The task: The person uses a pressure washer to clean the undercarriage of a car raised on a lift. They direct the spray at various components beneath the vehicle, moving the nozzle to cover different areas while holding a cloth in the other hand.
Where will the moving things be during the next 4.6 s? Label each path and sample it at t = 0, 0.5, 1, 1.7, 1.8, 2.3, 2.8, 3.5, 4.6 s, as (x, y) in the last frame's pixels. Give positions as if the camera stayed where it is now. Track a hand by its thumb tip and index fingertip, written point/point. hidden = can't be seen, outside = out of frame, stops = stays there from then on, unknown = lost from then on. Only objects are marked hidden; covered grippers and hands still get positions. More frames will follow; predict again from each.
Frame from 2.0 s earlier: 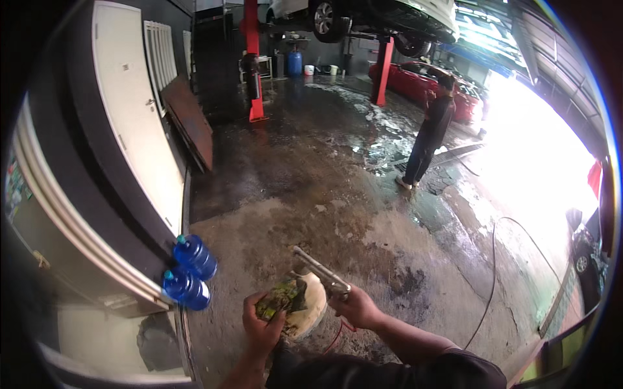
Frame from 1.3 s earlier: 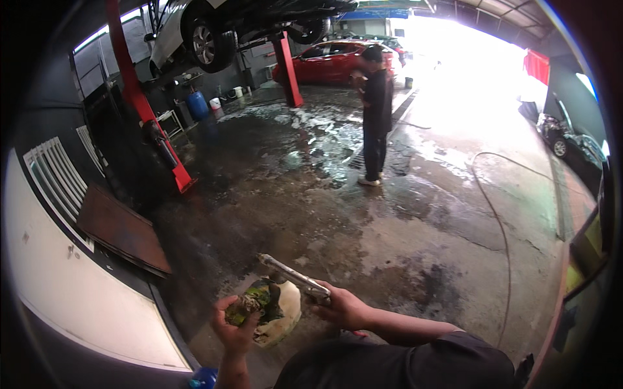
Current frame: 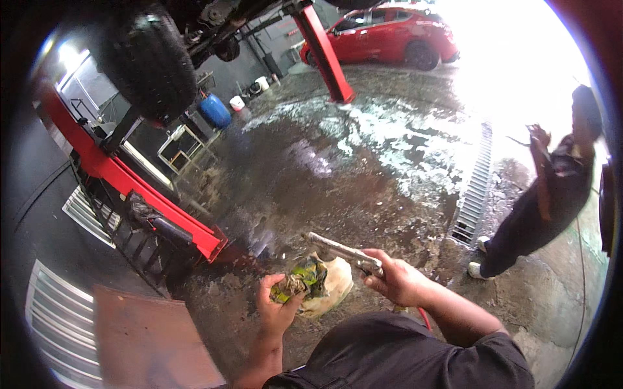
metal spray gun with red hose: (352, 254) (306, 136) (281, 95) (242, 88) (239, 85) (226, 81) (216, 80) (215, 88) (194, 96)
stained plastic jug with rag-wrapped top: (317, 286) (288, 156) (269, 106) (237, 95) (234, 92) (224, 88) (214, 85) (217, 92) (201, 93)
left hand: (303, 292)/(281, 277) (279, 159)/(268, 155) (265, 108)/(257, 106) (233, 96)/(228, 97) (231, 93)/(226, 94) (221, 89)/(217, 89) (212, 86)/(208, 85) (213, 92)/(210, 92) (201, 92)/(200, 91)
right hand: (364, 283)/(363, 253) (312, 144)/(312, 136) (286, 98)/(284, 94) (246, 89)/(247, 89) (242, 85)/(243, 85) (230, 82)/(230, 81) (220, 81)/(219, 80) (218, 87)/(216, 88) (198, 95)/(196, 97)

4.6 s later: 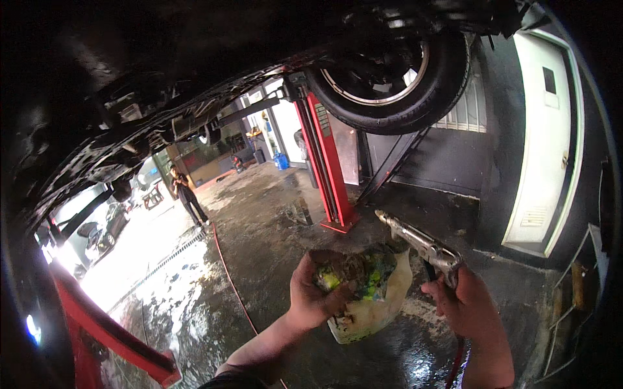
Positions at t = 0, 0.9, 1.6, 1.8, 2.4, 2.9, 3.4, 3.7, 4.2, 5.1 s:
metal spray gun with red hose: (426, 245) (277, 19) (176, 71) (158, 69) (167, 50) hidden hidden hidden hidden hidden
stained plastic jug with rag-wrapped top: (366, 287) (241, 207) (175, 271) (177, 266) (181, 283) (125, 379) outside (77, 383) hidden hidden
left hand: (349, 281)/(338, 257) (198, 113)/(187, 98) (113, 191)/(111, 176) (110, 193)/(109, 182) (99, 200)/(74, 191) unknown
right hand: (432, 288)/(437, 265) (313, 106)/(285, 53) (215, 154)/(174, 91) (202, 147)/(182, 83) (165, 77)/(185, 89) unknown

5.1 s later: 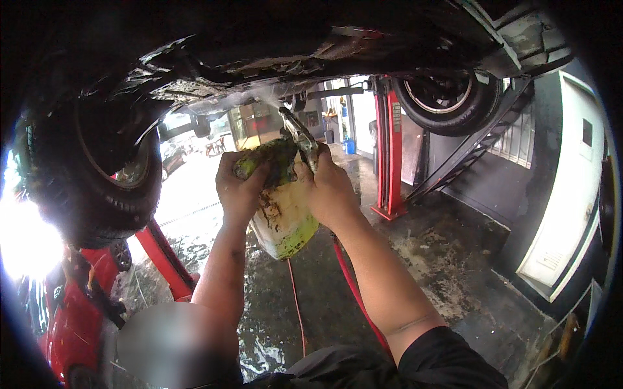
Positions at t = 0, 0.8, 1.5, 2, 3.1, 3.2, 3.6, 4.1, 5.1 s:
metal spray gun with red hose: (302, 136) (350, 111) (431, 165) (417, 169) (182, 225) (163, 228) (149, 231) (116, 234) (53, 187)
stained plastic jug with rag-wrapped top: (279, 197) (300, 208) (372, 226) (366, 238) (163, 262) (151, 268) (144, 275) (135, 283) (83, 254)
left hand: (263, 165)/(249, 157) (258, 156)/(231, 140) (350, 201)/(314, 172) (340, 209)/(311, 186) (158, 247)/(150, 221) (144, 250)/(137, 223) (135, 250)/(132, 228) (122, 254)/(122, 238) (66, 218)/(70, 200)
right hand: (301, 164)/(316, 152) (355, 149)/(352, 136) (429, 215)/(435, 181) (414, 219)/(424, 185) (189, 278)/(207, 250) (174, 281)/(186, 251) (159, 280)/(170, 256) (126, 273)/(132, 256) (58, 216)/(60, 199)

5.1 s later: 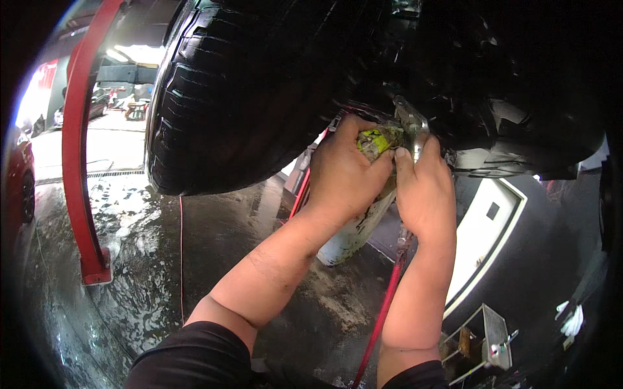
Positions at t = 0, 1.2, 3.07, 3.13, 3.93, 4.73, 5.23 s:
metal spray gun with red hose: (413, 122) (409, 116) (408, 105) (406, 104) (402, 117) (428, 140) (416, 144)
stained plastic jug with rag-wrapped top: (368, 204) (373, 206) (357, 190) (356, 188) (358, 187) (383, 195) (368, 200)
left hand: (387, 156)/(368, 131) (382, 158)/(368, 139) (383, 130)/(367, 107) (385, 127)/(368, 104) (379, 136)/(362, 116) (406, 142)/(394, 119) (389, 142)/(378, 123)
right hand: (405, 153)/(418, 147) (412, 134)/(419, 135) (399, 134)/(411, 132) (398, 131)/(412, 130) (392, 144)/(405, 139) (416, 162)/(423, 151) (395, 174)/(419, 150)

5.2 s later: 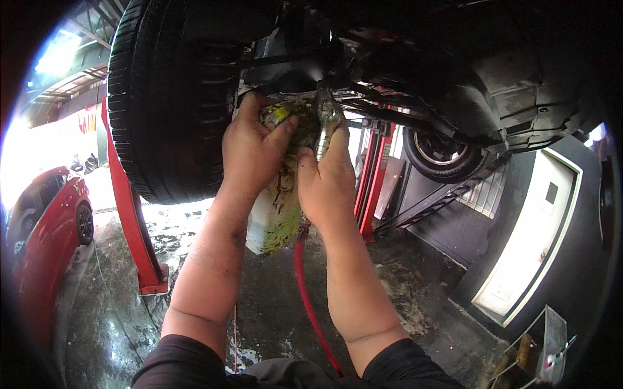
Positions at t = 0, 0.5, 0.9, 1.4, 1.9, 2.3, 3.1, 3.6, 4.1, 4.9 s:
metal spray gun with red hose: (327, 112) (308, 121) (299, 122) (297, 130) (292, 126) (294, 121) (290, 150) (346, 194) (416, 216) (463, 234)
stained plastic jug with rag-wrapped top: (278, 190) (278, 177) (275, 191) (279, 198) (277, 196) (274, 186) (264, 205) (308, 219) (384, 247) (427, 272)
left hand: (285, 122)/(268, 108) (274, 140)/(253, 127) (273, 143)/(254, 130) (271, 157)/(255, 145) (267, 164)/(249, 153) (270, 153)/(250, 141) (259, 172)/(242, 161) (297, 206)/(284, 189) (372, 220)/(362, 207) (424, 249)/(416, 231)
right hand: (305, 154)/(340, 118) (296, 163)/(324, 117) (290, 164)/(314, 119) (291, 169)/(315, 128) (292, 165)/(309, 120) (288, 161)/(308, 116) (282, 190)/(304, 142) (333, 229)/(362, 195) (412, 254)/(423, 221) (453, 274)/(466, 237)

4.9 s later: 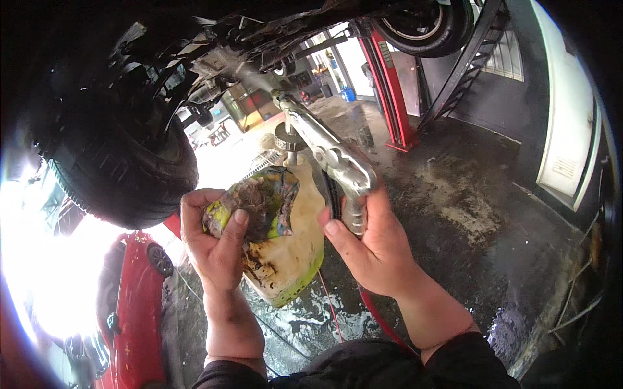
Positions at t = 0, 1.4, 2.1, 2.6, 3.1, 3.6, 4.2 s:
metal spray gun with red hose: (331, 154) (331, 99) (322, 126) (366, 99) (404, 69) (421, 56) (453, 51)
stained plastic jug with rag-wrapped top: (274, 231) (245, 166) (242, 200) (315, 156) (366, 121) (388, 100) (428, 81)
left hand: (240, 212)/(219, 198) (215, 76)/(212, 71) (192, 128)/(190, 114) (289, 91)/(281, 87) (333, 62)/(323, 57) (360, 40)/(347, 28) (409, 32)/(401, 23)
right hand: (333, 223)/(346, 154) (322, 163)/(336, 110) (320, 203)/(337, 130) (365, 149)/(374, 107) (412, 106)/(410, 74) (432, 93)/(426, 56) (459, 85)/(456, 56)

